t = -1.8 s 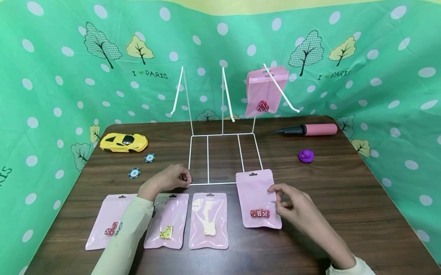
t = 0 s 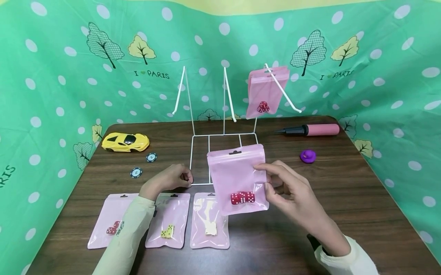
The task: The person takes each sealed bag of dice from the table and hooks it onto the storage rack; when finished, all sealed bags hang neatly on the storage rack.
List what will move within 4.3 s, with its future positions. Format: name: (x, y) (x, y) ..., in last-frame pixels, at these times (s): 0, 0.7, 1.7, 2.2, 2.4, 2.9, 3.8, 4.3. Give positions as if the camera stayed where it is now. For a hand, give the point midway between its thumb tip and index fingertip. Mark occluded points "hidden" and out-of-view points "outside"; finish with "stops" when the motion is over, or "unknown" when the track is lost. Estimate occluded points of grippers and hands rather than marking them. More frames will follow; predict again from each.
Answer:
pink bag of red dice: (238, 180) (234, 157) (229, 128) (226, 104) (227, 103) (226, 97) stops
left hand: (196, 186) (196, 186) (197, 186) (196, 185) (196, 185) (197, 186) (192, 184) (149, 198)
right hand: (268, 178) (264, 153) (255, 124) (249, 100) (250, 101) (274, 117) (271, 180) (271, 180)

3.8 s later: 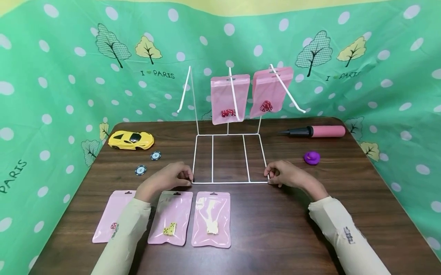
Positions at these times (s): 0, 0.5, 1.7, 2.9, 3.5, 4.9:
pink bag of red dice: (115, 215) (115, 215) (119, 216) (161, 173) (175, 148) (190, 113)
left hand: (195, 183) (153, 195) (121, 221) (149, 181) (165, 157) (186, 121)

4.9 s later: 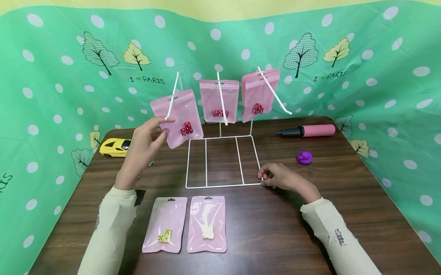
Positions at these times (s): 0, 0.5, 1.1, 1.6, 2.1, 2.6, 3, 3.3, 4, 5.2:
pink bag of red dice: (178, 118) (181, 104) (180, 100) stops
pink bag of yellow dice: (165, 224) (165, 224) (165, 224) (165, 224) (165, 224) (165, 224) (165, 224) (167, 225) (159, 221) (164, 155)
left hand: (175, 126) (181, 111) (167, 118) (171, 163) (169, 193) (160, 220) (166, 217) (172, 218) (157, 223) (154, 162)

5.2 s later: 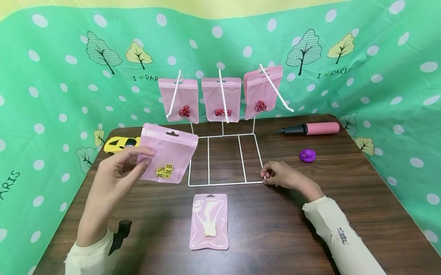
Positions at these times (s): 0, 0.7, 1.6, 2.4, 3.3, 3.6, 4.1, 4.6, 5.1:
pink bag of yellow dice: (166, 154) (168, 142) (178, 114) (182, 105) stops
left hand: (156, 160) (160, 145) (172, 116) (190, 133) (205, 208) (206, 210) (214, 222) (213, 228) (211, 225)

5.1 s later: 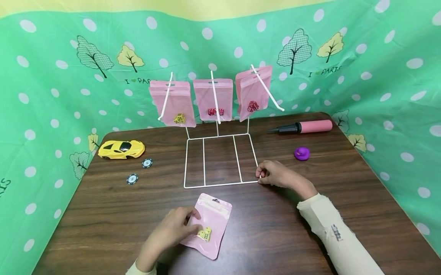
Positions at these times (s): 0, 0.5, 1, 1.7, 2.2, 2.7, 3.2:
pink bag of yellow dice: (207, 225) (202, 231) (215, 187) (215, 155) (215, 148) (214, 145) (215, 128)
left hand: (206, 226) (204, 228) (206, 190) (206, 160) (209, 152) (206, 148) (208, 130)

